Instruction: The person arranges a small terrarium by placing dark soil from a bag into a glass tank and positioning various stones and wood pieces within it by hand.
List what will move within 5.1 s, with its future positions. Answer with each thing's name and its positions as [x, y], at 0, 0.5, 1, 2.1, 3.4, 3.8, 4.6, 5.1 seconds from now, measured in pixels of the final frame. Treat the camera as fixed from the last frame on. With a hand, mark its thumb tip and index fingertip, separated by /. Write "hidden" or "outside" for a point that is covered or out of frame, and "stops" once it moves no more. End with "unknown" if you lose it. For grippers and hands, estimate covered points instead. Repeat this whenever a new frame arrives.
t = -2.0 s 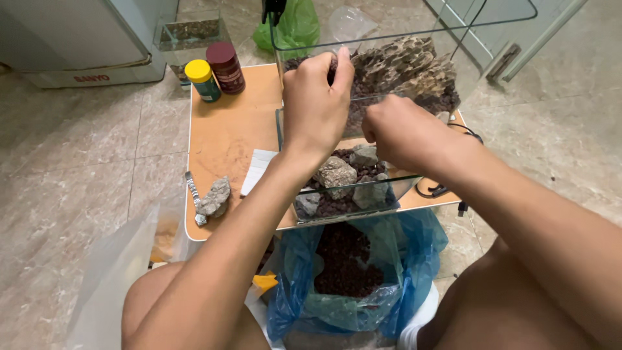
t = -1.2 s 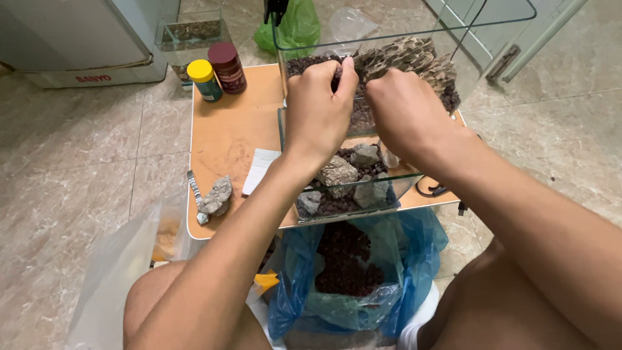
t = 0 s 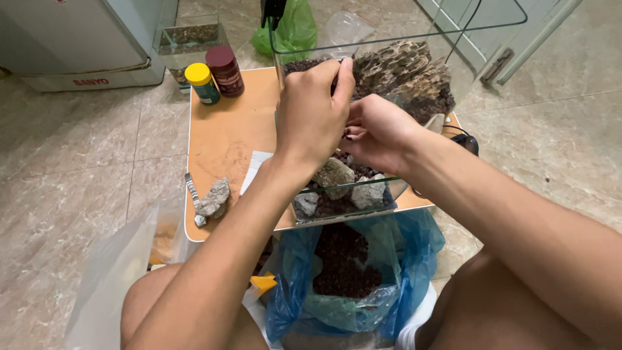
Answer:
handful of dark soil granules: [334, 86] [355, 102] [327, 115] hidden [317, 115] [318, 118] [321, 116] [343, 139]
left hand: [350, 61]/[338, 97] [372, 86]/[361, 104] [345, 116]/[338, 137] [316, 145]/[310, 163] [327, 113]/[329, 126] [327, 114]/[330, 126] [328, 109]/[330, 122] [353, 133]/[339, 154]
right hand: [340, 125]/[339, 116] [339, 104]/[329, 117] [335, 150]/[330, 179] [318, 181]/[313, 186] [306, 181]/[314, 182] [308, 186]/[318, 183] [345, 177]/[357, 172] [361, 163]/[367, 162]

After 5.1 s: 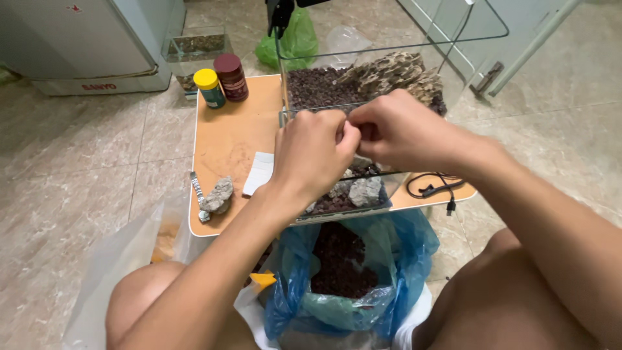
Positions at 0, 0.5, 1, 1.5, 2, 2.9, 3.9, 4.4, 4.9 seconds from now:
handful of dark soil granules: hidden hidden hidden hidden [343, 265] [340, 246] [350, 106] [352, 102] [344, 111]
left hand: [350, 127]/[337, 147] [360, 239]/[348, 245] [340, 270]/[330, 257] [336, 262]/[330, 263] [335, 246]/[330, 252] [332, 232]/[334, 238] [321, 99]/[342, 112] [339, 99]/[348, 123] [345, 95]/[340, 116]
right hand: [358, 156]/[363, 155] [373, 245]/[371, 237] [358, 269]/[364, 260] [353, 259]/[372, 262] [341, 255]/[358, 265] [334, 241]/[336, 248] [341, 98]/[353, 127] [349, 103]/[363, 114] [363, 130]/[365, 128]

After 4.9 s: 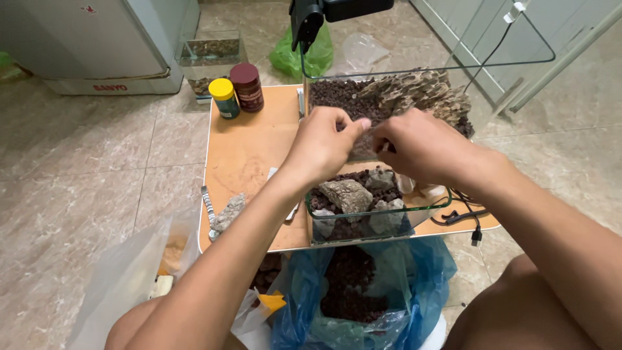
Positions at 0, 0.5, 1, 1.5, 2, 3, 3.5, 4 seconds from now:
left hand: [363, 120]/[356, 142] [358, 134]/[349, 149] [355, 135]/[346, 148] [348, 134]/[343, 152] [348, 129]/[343, 143] [349, 133]/[345, 147] [351, 141]/[346, 154] [357, 144]/[352, 159]
right hand: [381, 157]/[383, 155] [393, 154]/[390, 152] [366, 171]/[364, 172] [354, 181]/[348, 168] [344, 179]/[340, 178] [338, 166]/[348, 169] [337, 165]/[354, 176] [349, 174]/[381, 194]

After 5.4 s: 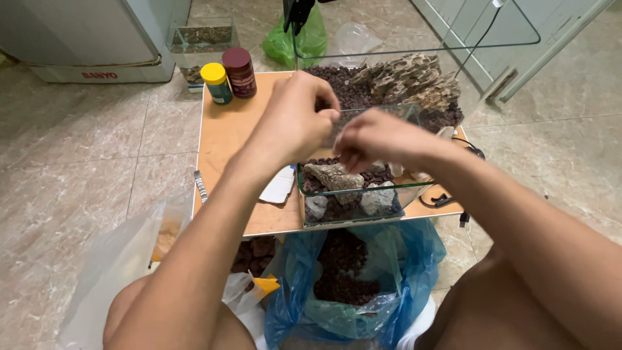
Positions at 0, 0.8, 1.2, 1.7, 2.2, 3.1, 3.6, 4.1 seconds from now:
handful of dark soil granules: [322, 103] [331, 117] [330, 118] [331, 120] [344, 120] [352, 156] hidden hidden
left hand: [335, 114]/[340, 117] [338, 129]/[348, 131] [338, 131]/[344, 135] [338, 131]/[347, 137] [348, 129]/[354, 136] [351, 171]/[355, 178] [351, 149]/[355, 158] [332, 140]/[341, 143]
right hand: [338, 137]/[335, 156] [308, 203]/[314, 209] [312, 199]/[315, 202] [329, 193]/[326, 190] [351, 171]/[342, 179] [360, 172]/[360, 181] [380, 178]/[373, 192] [369, 175]/[377, 177]

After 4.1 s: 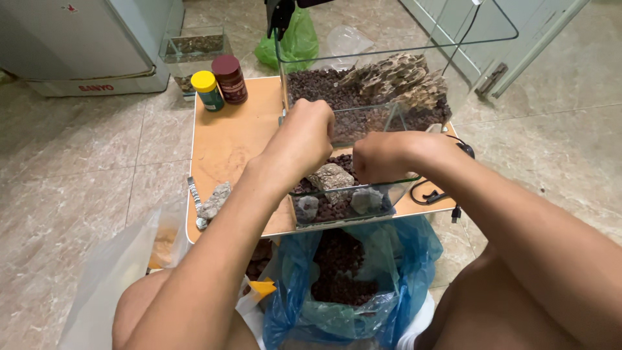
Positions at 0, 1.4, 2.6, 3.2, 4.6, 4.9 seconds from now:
left hand: [321, 142]/[330, 144] [359, 144]/[359, 139] [340, 142]/[341, 135] [328, 140]/[334, 139] [338, 145]/[340, 145] [337, 146]/[338, 144]
right hand: [360, 175]/[368, 176] [376, 171]/[376, 168] [356, 166]/[375, 163] [370, 161]/[377, 164] [368, 180]/[365, 180] [350, 188]/[355, 194]

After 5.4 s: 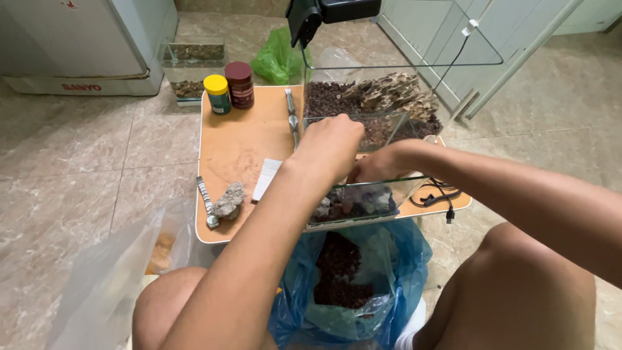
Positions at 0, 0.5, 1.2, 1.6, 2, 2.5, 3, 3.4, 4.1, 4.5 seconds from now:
left hand: [346, 147]/[351, 147] [351, 142]/[359, 143] [345, 137]/[353, 143] [348, 122]/[346, 130] [337, 126]/[338, 114] [339, 130]/[341, 113] [336, 128]/[338, 117] stops
right hand: [352, 194]/[346, 200] [339, 193]/[333, 198] [335, 190]/[327, 192] [337, 194]/[326, 193] [324, 187]/[318, 185] [326, 205]/[314, 201] [321, 206]/[325, 209] [328, 190]/[333, 196] [320, 191]/[324, 196] [362, 176]/[364, 180]

